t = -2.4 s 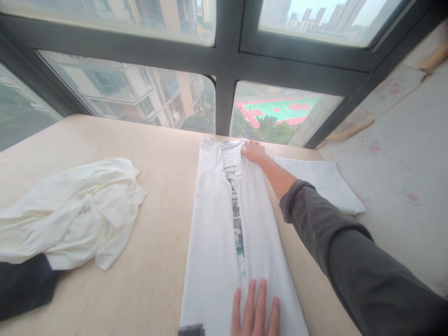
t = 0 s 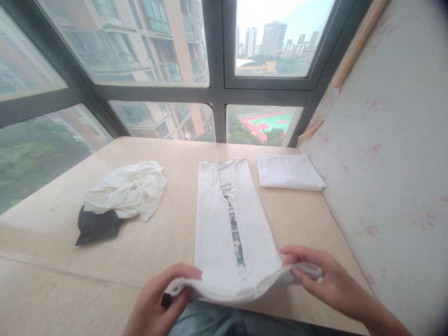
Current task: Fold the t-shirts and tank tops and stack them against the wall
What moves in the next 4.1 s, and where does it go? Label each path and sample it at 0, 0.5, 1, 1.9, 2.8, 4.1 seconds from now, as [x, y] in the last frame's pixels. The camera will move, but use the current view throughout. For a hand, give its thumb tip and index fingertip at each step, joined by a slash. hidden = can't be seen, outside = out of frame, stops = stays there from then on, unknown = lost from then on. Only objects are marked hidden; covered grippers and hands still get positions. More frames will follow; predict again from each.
white cartoon-print t-shirt: [231, 238] [230, 216] [229, 214] [229, 235] [224, 199] [222, 213]
left hand: [190, 286]/[194, 279] [201, 206]/[199, 200] [199, 203]/[196, 194] [215, 305]/[218, 274] [195, 181]/[192, 180] [196, 225]/[192, 215]
right hand: [294, 269]/[280, 251] [256, 198]/[254, 190] [259, 196]/[255, 187] [282, 280]/[261, 268] [246, 169]/[248, 165] [257, 207]/[255, 200]

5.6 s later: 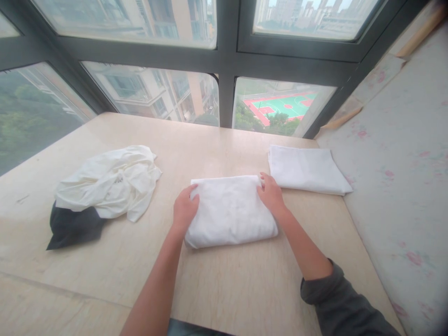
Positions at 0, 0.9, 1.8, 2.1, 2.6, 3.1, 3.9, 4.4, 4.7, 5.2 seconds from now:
white cartoon-print t-shirt: [228, 211] [235, 233] [272, 243] [272, 244] [273, 254] [314, 183] [303, 161] [310, 167] stops
cream Stay Active t-shirt: [111, 182] [111, 182] [111, 182] [111, 182] [111, 182] [111, 182] [111, 182] [111, 182] [115, 182] [139, 186]
black garment: [74, 227] [74, 227] [74, 227] [74, 227] [74, 227] [74, 227] [74, 227] [74, 227] [67, 236] [140, 235]
left hand: [197, 196]/[197, 186] [236, 235]/[226, 212] [259, 236]/[252, 216] [231, 230]/[221, 218] [245, 241]/[238, 228] [277, 174]/[270, 170] [278, 176]/[273, 169] [139, 200]/[128, 189] [134, 203]/[122, 196] [154, 200]/[154, 195]
right hand: [261, 185]/[260, 174] [249, 230]/[252, 211] [296, 237]/[295, 220] [319, 251]/[322, 235] [313, 245]/[308, 242] [370, 177]/[366, 172] [331, 182]/[331, 181] [277, 221]/[270, 210] stops

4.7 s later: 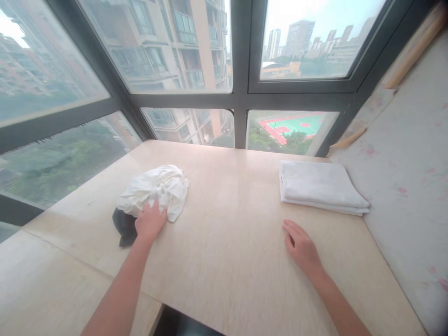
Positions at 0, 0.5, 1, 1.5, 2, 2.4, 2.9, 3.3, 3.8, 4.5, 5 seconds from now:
cream Stay Active t-shirt: [155, 190] [173, 193] [199, 203] [232, 228] [231, 225] [234, 225] [249, 243] [264, 288] [264, 241] [262, 254] [252, 233]
black garment: [125, 227] [172, 230] [163, 218] stops
left hand: [167, 208]/[158, 202] [182, 206]/[182, 202] [260, 222]/[269, 218] [248, 270]/[246, 252] [261, 276]/[260, 279] [230, 260]/[233, 259] [198, 230]/[194, 226] [140, 253]/[148, 236] [193, 170]/[187, 174] [192, 197]/[194, 201] unknown
right hand: [288, 234]/[281, 226] [289, 233]/[281, 226] [288, 234]/[281, 226] [291, 227]/[287, 222] [272, 204]/[272, 199] [303, 227]/[301, 227] [379, 291]/[346, 252] unknown

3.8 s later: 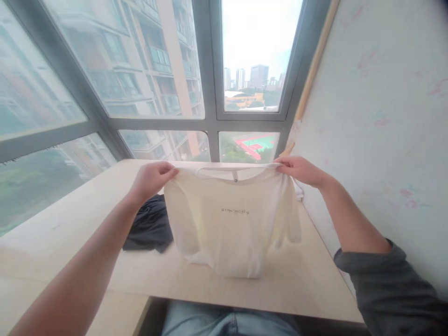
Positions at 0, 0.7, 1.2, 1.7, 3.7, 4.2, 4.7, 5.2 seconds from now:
cream Stay Active t-shirt: [231, 219] [229, 228] [224, 219] [221, 214] [217, 235] [221, 220] [221, 224] [223, 224]
left hand: [179, 172]/[174, 177] [178, 192]/[179, 197] unknown
right hand: [274, 168]/[276, 171] [277, 180]/[276, 182] unknown

